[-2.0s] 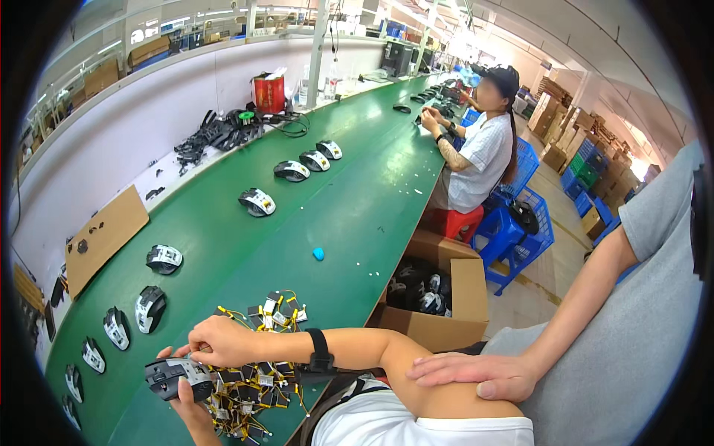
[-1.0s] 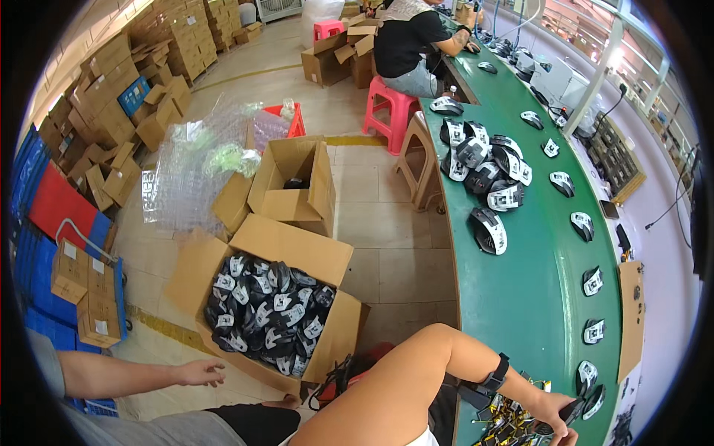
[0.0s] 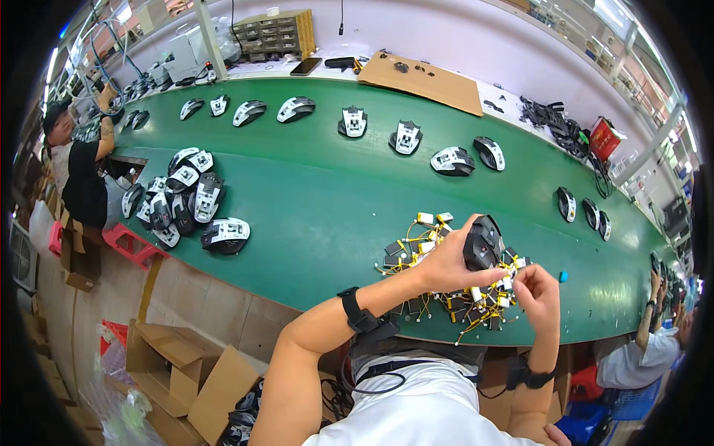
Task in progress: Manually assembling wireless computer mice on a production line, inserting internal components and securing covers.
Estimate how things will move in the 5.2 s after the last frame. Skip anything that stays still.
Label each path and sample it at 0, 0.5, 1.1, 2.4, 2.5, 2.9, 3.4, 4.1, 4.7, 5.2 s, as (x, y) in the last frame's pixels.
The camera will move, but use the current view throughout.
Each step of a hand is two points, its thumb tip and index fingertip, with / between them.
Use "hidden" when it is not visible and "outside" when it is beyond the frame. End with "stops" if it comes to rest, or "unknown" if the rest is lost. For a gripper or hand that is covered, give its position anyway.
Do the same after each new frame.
black and white mouse: (483, 243) (480, 248) (304, 210) (315, 263) (316, 265) (307, 275) (325, 270) (324, 231) (210, 217) (206, 180)
left hand: (500, 278)/(495, 232) (486, 242)/(498, 235) (304, 211)/(330, 203) (330, 286)/(334, 246) (332, 288)/(336, 249) (318, 304)/(328, 257) (336, 291)/(341, 247) (335, 243)/(340, 233) (194, 196)/(246, 211) (196, 169)/(237, 170)
right hand: (513, 278)/(515, 278) (504, 236)/(507, 225) (389, 378)/(376, 373) (374, 387)/(366, 393) (377, 385)/(370, 392) (364, 387)/(358, 394) (351, 372)/(351, 381) unknown

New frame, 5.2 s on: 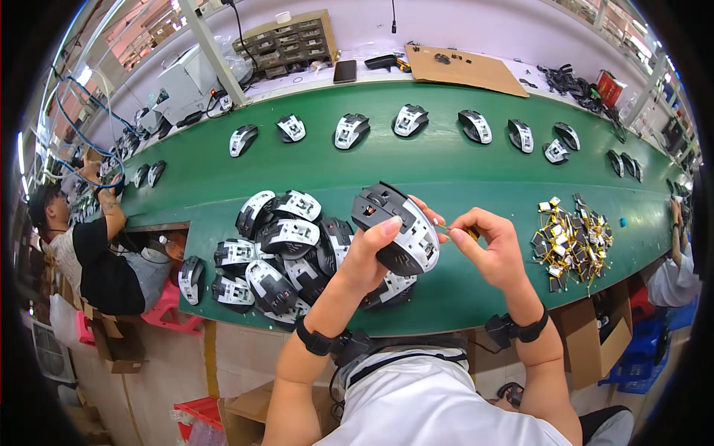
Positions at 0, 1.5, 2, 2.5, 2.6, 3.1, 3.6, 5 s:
black and white mouse: (396, 229) (377, 215) (380, 212) (397, 227) (402, 233) (390, 220) (389, 219) (387, 226)
small battery with yellow wire: (471, 233) (447, 232) (443, 242) (445, 248) (445, 248) (437, 244) (438, 243) (412, 267)
left hand: (391, 219)/(425, 205) (391, 231)/(400, 193) (395, 234)/(392, 171) (416, 253)/(416, 188) (419, 257)/(419, 193) (406, 239)/(406, 184) (407, 235)/(405, 184) (364, 194)/(403, 199)
right hand: (455, 234)/(454, 231) (435, 224)/(438, 225) (433, 227)/(438, 227) (427, 233)/(437, 235) (427, 233)/(436, 234) (423, 234)/(421, 229) (428, 239)/(423, 233) (416, 260)/(411, 239)

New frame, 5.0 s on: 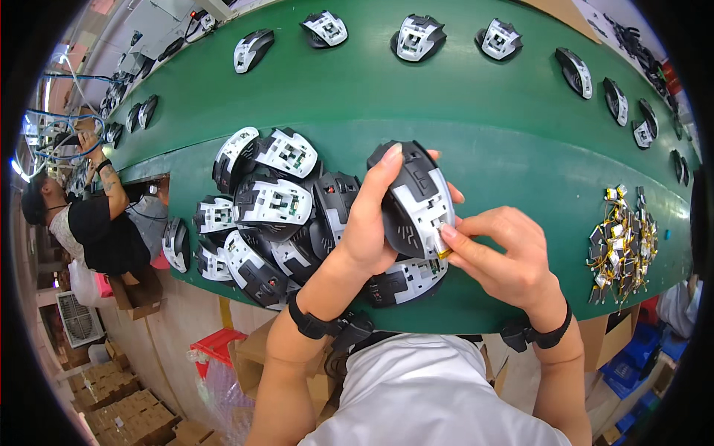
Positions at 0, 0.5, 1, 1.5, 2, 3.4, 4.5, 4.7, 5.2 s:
black and white mouse: (416, 201) (425, 209) (408, 208) (417, 207) (382, 199) (409, 60) (444, 73) stops
black and white mouse: (644, 134) (644, 134) (644, 134) (644, 134) (644, 134) (644, 134) (652, 109) (614, 151) (538, 287)
small battery with yellow wire: (442, 244) (452, 244) (454, 222) (454, 234) (438, 210) hidden (461, 85) stops
left hand: (382, 149)/(443, 157) (397, 154)/(453, 169) (360, 195)/(405, 137) (400, 158)/(443, 160) (340, 173)/(393, 135) (433, 207)/(437, 173) (398, 208)/(402, 191) (441, 228)/(442, 181) (402, 221)/(462, 206)
right hand: (451, 256)/(449, 233) (458, 252)/(469, 240) (459, 234)/(462, 225) (469, 243)/(470, 233) (457, 235)/(449, 213) (382, 83)/(409, 50) (644, 111)/(646, 99) (564, 199)/(565, 133) (616, 204)/(621, 203)

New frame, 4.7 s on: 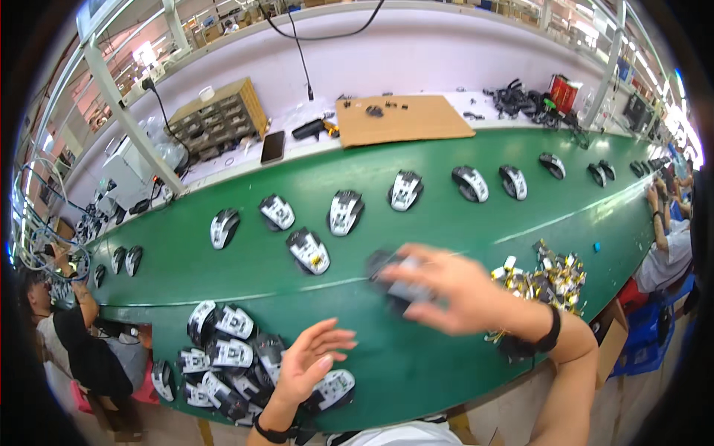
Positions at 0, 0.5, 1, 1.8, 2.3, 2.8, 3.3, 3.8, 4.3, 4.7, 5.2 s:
black and white mouse: (402, 281) (327, 364) (336, 364) (317, 352) (301, 334) (322, 345) (307, 335) (303, 338) (292, 353) (295, 354) (303, 360)
bunch of small batteries with yellow wires: hidden (514, 310) (495, 297) (405, 328) (348, 356) stops
small battery with yellow wire: hidden hidden hidden hidden (388, 326) (380, 328) (368, 333) (363, 349) (371, 348) stops
left hand: (331, 353)/(331, 323) (293, 354)/(339, 337) (310, 352)/(353, 346) (287, 338)/(334, 330) (262, 320)/(305, 299) (299, 329)/(340, 312) (281, 324)/(316, 300) (265, 326)/(307, 298) (301, 378)/(276, 302) (307, 378)/(282, 304) (317, 383)/(291, 312)
right hand: (416, 309)/(393, 270) (494, 279)/(501, 274) (466, 301)/(481, 279) (409, 338)/(432, 301) (395, 330)/(395, 318) (376, 330)/(374, 322) (369, 331)/(351, 318) (354, 355)/(349, 342) (349, 345)/(355, 336) (345, 342)/(348, 329) (345, 346)/(349, 322)

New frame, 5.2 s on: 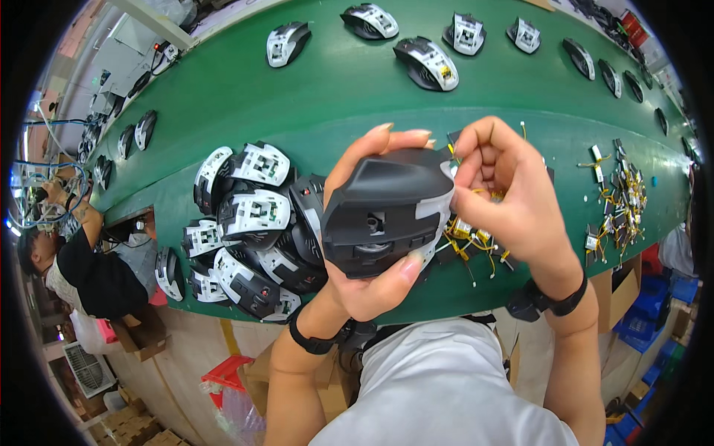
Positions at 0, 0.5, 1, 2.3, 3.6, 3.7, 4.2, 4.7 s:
black and white mouse: (387, 212) (393, 205) (385, 201) (367, 174) (386, 184) (388, 185) (379, 174) (381, 171)
small battery with yellow wire: (491, 195) (481, 170) hidden (457, 172) (460, 215) (453, 215) (453, 190) (430, 178)
left hand: (413, 255)/(373, 124) (422, 243)/(384, 112) (410, 241)/(382, 113) (343, 159)/(386, 117) (363, 187)/(404, 125) (370, 186)/(413, 132) (360, 174)/(391, 121) (318, 156)/(380, 120)
right hand: (450, 192)/(456, 155) (457, 181)/(452, 145) (449, 193)/(440, 172) (456, 174)/(448, 153) (455, 222)/(464, 182) (449, 222)/(463, 179) (452, 200)/(466, 191) (460, 202)/(443, 184)

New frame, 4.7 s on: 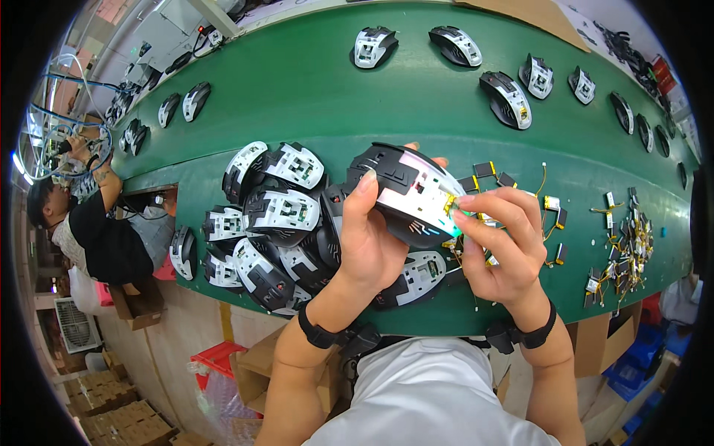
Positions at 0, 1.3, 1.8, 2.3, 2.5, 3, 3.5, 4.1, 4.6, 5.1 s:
black and white mouse: (408, 195) (610, 134) stops
black and white mouse: (662, 140) (662, 140) (662, 140) (662, 140) (666, 142) (664, 144) (676, 166) (554, 302) (445, 195) (431, 147)
small battery with yellow wire: (450, 205) hidden (620, 146) stops
small battery with yellow wire: hidden hidden hidden hidden hidden hidden hidden (567, 219) (523, 191) (519, 208)
left hand: (354, 171)/(413, 146) (434, 244)/(447, 206) (515, 302)/(534, 287) (534, 320)/(557, 275) (539, 316)/(558, 280) (539, 314)/(568, 274) (543, 321)/(577, 268) (558, 346)/(567, 253) (421, 181)/(478, 149) (418, 126)/(460, 109)
right hand: (473, 232)/(460, 214) (592, 140)/(608, 144) (641, 134)/(648, 134) (659, 136)/(668, 148) (663, 140)/(672, 144) (661, 150)/(671, 149) (673, 162)/(677, 167) (562, 324)/(579, 265) (530, 165)/(537, 156) (523, 168)/(519, 174)

